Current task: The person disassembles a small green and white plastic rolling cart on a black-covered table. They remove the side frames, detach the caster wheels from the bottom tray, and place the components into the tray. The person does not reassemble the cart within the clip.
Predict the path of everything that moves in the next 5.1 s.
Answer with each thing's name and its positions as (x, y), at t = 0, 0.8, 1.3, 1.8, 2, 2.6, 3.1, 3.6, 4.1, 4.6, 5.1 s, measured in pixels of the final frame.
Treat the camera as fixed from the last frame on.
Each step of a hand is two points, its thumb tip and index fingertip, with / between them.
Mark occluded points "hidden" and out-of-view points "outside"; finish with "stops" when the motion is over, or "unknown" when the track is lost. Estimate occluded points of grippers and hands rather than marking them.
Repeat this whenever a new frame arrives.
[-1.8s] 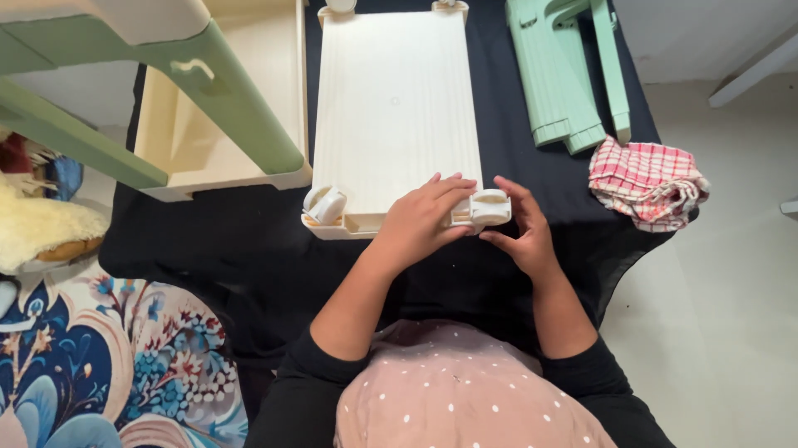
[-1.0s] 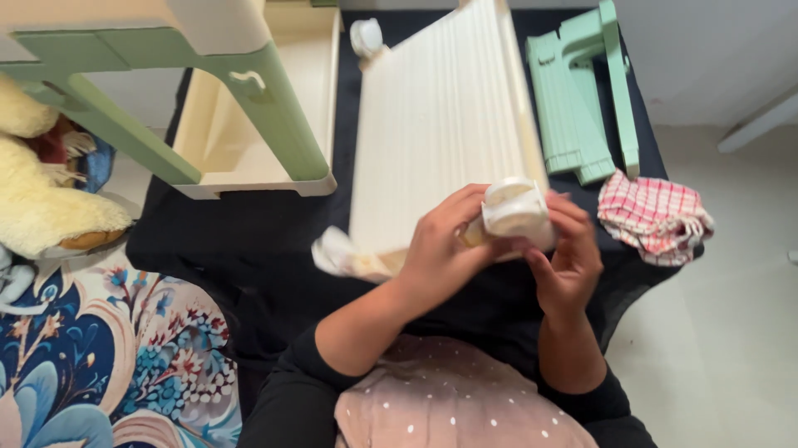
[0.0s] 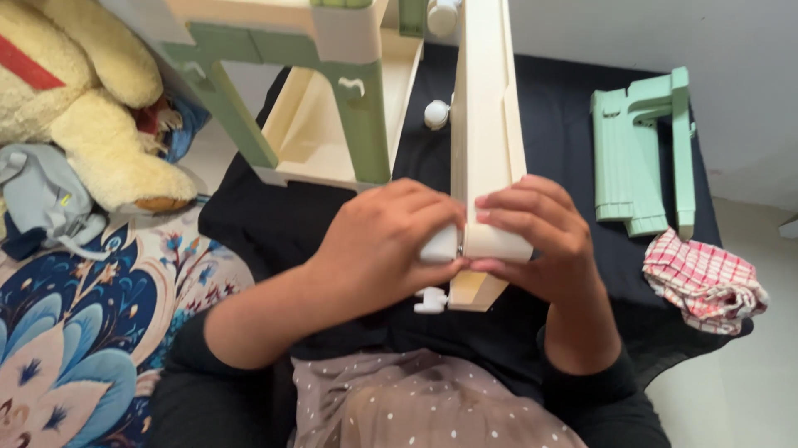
cream plastic tray: (486, 143) (501, 131) (502, 133) (507, 127) (512, 125) (509, 126) (518, 145) (507, 158) (500, 157) (488, 153) (559, 173)
white caster wheel with cream mount: (439, 244) (447, 237) (428, 243) (432, 242) (432, 247) (441, 246) (427, 250) (393, 227) (277, 200) (269, 193) (269, 193)
white caster wheel with cream mount: (431, 300) (430, 289) (431, 291) (424, 290) (423, 290) (430, 293) (437, 296) (430, 293) (421, 289) (419, 296) (453, 290)
white caster wheel with cream mount: (436, 115) (452, 107) (464, 102) (464, 100) (469, 93) (463, 99) (443, 96) (434, 106) (425, 109) (425, 111) (453, 102)
white caster wheel with cream mount: (443, 16) (466, 8) (476, 5) (484, 1) outside outside outside (470, 17) (462, 16) (454, 16) (526, 37)
left hand: (460, 265)/(451, 229) (464, 260)/(459, 231) (449, 268)/(445, 238) (451, 271)/(451, 240) (451, 276)/(470, 234) (459, 270)/(458, 236) (436, 276)/(449, 233) (410, 246)/(405, 230) (295, 217)/(294, 203) (306, 217)/(288, 193) (414, 309)/(410, 248)
right hand: (464, 266)/(485, 215) (483, 268)/(502, 226) (476, 280)/(495, 244) (490, 285)/(519, 251) (490, 283)/(519, 252) (503, 269)/(525, 248) (566, 256)/(586, 243) (581, 264)/(583, 243) (602, 253)/(579, 223) (592, 249)/(563, 228) (668, 247)/(669, 230)

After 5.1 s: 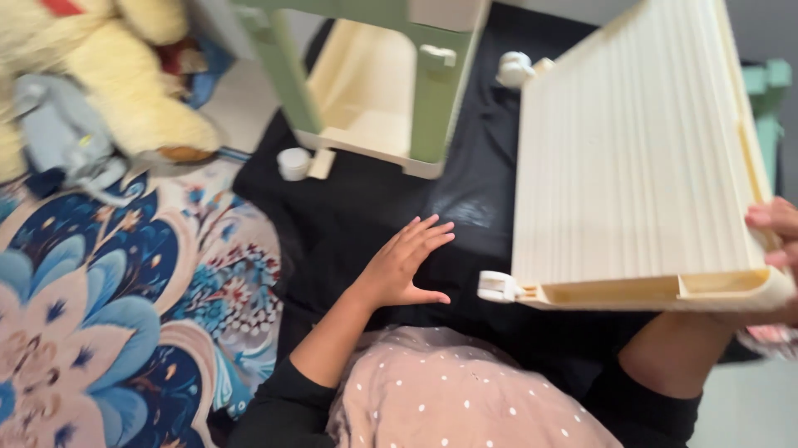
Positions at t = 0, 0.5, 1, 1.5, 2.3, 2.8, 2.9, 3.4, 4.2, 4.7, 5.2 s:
cream plastic tray: (636, 168) (630, 166) (605, 174) (587, 109) (619, 118) (634, 127) (636, 123) (637, 124) (639, 121) (646, 107) (624, 124)
white caster wheel with cream mount: (499, 287) (498, 251) (554, 203) (727, 256) (718, 282) (711, 293) (712, 291) (703, 290) (700, 290) (693, 282) (648, 296)
white caster wheel with cream mount: (515, 70) (547, 36) (555, 20) hidden hidden hidden hidden hidden hidden outside outside
white caster wheel with cream mount: outside (701, 27) (672, 63) (632, 82) hidden hidden hidden hidden hidden hidden (682, 95)
left hand: (449, 299)/(450, 234) (504, 268)/(515, 233) (524, 222)/(531, 174) (624, 252)/(624, 224) (615, 252)/(622, 233) (626, 273)/(615, 246) (625, 271)/(614, 243) (624, 275)/(612, 245) (626, 278)/(617, 247) (596, 256)/(589, 235) (560, 294)/(592, 211)
right hand: (758, 266)/(755, 245) (776, 302)/(748, 270) (681, 309)/(716, 269) (540, 299)/(569, 263) (611, 269)/(648, 229) (619, 280)/(659, 270) (622, 281)/(660, 272) (620, 285)/(660, 273) (629, 286)/(664, 277) (674, 272)/(643, 235) (621, 283)/(609, 269)

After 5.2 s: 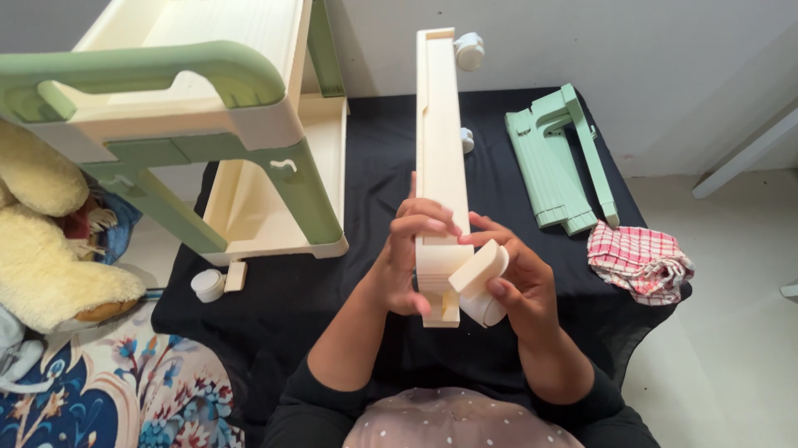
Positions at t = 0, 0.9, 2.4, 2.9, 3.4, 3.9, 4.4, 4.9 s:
cream plastic tray: (441, 168) (442, 201) (449, 182) (461, 172) (501, 120) (531, 117) (509, 145) (409, 168)
white caster wheel with cream mount: (481, 284) (321, 257) (248, 267) stops
white caster wheel with cream mount: (469, 51) hidden hidden hidden hidden (680, 144) (553, 252) (455, 290)
white caster wheel with cream mount: (466, 139) hidden hidden hidden hidden hidden (642, 51) (469, 148)
left hand: (440, 306)/(447, 235) (306, 266)/(298, 255) (449, 171)/(424, 136) (461, 195)/(466, 155) (450, 213)/(467, 184) (448, 217)/(450, 204) (443, 241)/(460, 202) (404, 231)/(404, 212)
right hand: (493, 281)/(487, 273) (476, 281)/(492, 231) (465, 274)/(494, 239) (521, 283)/(520, 217) (612, 188)/(668, 135) (635, 158)/(657, 118) (509, 266)/(538, 228) (438, 301)/(443, 275)

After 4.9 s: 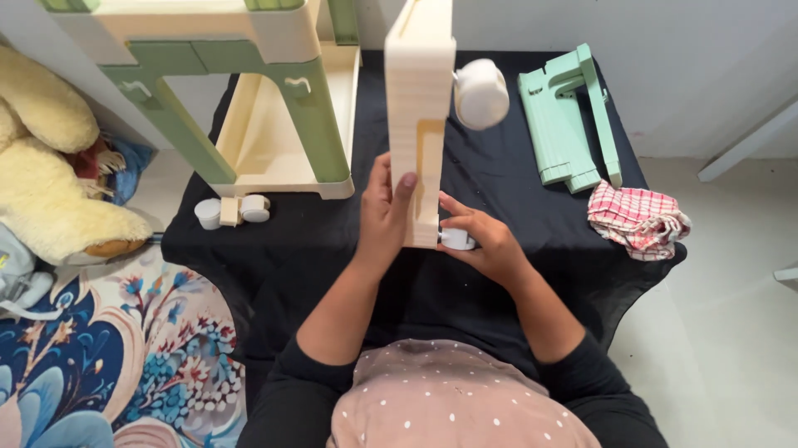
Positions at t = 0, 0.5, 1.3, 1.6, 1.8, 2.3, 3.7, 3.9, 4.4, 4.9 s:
cream plastic tray: (419, 112) (447, 119) (438, 101) (441, 101) (440, 102) (439, 104) (455, 110) (463, 108) stops
white caster wheel with cream mount: (456, 238) (455, 257) (449, 245) (448, 239) (447, 238) (447, 237) (446, 249) (443, 250) (440, 252) (439, 255)
white caster wheel with cream mount: (480, 93) (500, 192) (488, 193) (492, 194) (492, 196) (496, 194) (494, 198) (496, 205) (489, 204) (489, 213)
left hand: (411, 172)/(412, 157) (430, 225)/(428, 212) (448, 169)/(447, 157) (454, 177)/(451, 161) (454, 180)/(451, 162) (457, 182)/(452, 162) (455, 186)/(452, 162) (457, 188)/(455, 162) stops
right hand: (439, 248)/(445, 223) (486, 221)/(507, 163) (456, 193)/(471, 175) (465, 198)/(481, 187) (466, 199)/(482, 189) (469, 200)/(486, 192) (461, 208)/(472, 178) (465, 210)/(477, 180) (466, 198)/(479, 171) (471, 204)/(485, 178)

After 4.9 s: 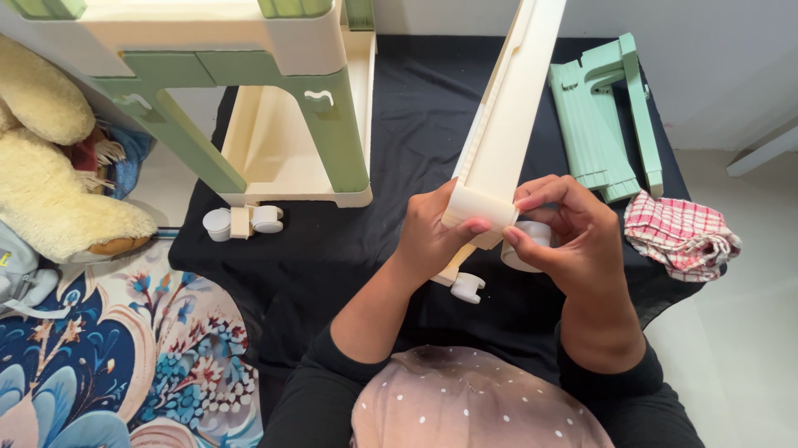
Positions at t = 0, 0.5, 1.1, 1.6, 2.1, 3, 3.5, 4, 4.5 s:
cream plastic tray: (501, 131) (494, 122) (500, 120) (474, 127) (485, 131) (530, 134) (553, 166) (537, 168) (550, 177)
white caster wheel with cream mount: (468, 287) (472, 285) (468, 285) (467, 285) (467, 290) (472, 278) (466, 273) (451, 277) (453, 284)
white caster wheel with cream mount: (526, 245) (520, 231) (530, 237) (577, 220) (542, 227) (583, 246) (701, 256) (668, 243) (592, 244)
left hand: (491, 223)/(486, 184) (474, 207)/(471, 181) (488, 215)/(487, 179) (428, 192)/(445, 178) (446, 206)/(454, 183) (532, 229)/(500, 191) (641, 287)/(604, 255) (626, 286)/(600, 256) (594, 241)/(596, 215)
right hand: (506, 234)/(522, 206) (482, 241)/(503, 206) (498, 246)/(509, 221) (539, 231)/(547, 217) (549, 232)/(539, 179) (646, 235)/(587, 210) (769, 253)/(733, 217) (702, 237)/(695, 210) (594, 246)/(616, 222)

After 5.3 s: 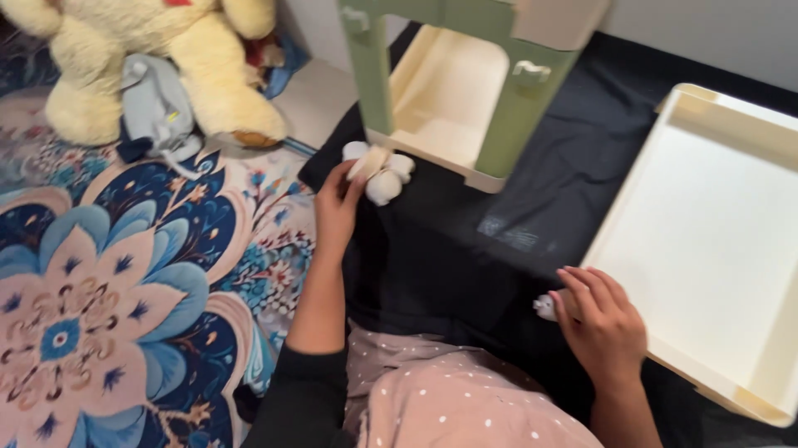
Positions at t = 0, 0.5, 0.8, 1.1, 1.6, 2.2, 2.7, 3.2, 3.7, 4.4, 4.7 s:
cream plastic tray: (711, 249) (711, 249) (711, 249) (714, 236) (785, 204) (706, 186) (690, 183) (683, 174) (693, 169) (687, 177) (690, 170)
white caster wheel with cream mount: (547, 306) (547, 306) (547, 306) (543, 300) (609, 309) (634, 294) (624, 297) (631, 300) (620, 295) (619, 282) (620, 279)
left hand: (365, 175)/(359, 162) (381, 175)/(362, 151) (473, 239)/(472, 230) (551, 273)/(557, 260) (650, 352)/(660, 290) (662, 359)/(686, 263) (666, 330)/(664, 284) (673, 330)/(667, 297) (654, 319)/(661, 291) (648, 308)/(652, 282) (649, 307)/(650, 280)
right hand: (554, 293)/(564, 272) (555, 291)/(565, 271) (563, 311)/(581, 281) (593, 319)/(610, 300) (675, 341)/(728, 325) (693, 327)/(735, 303) (655, 325)/(715, 283) (680, 335)/(744, 302) (700, 324)/(743, 296) (693, 316)/(730, 286) (697, 313)/(740, 286)

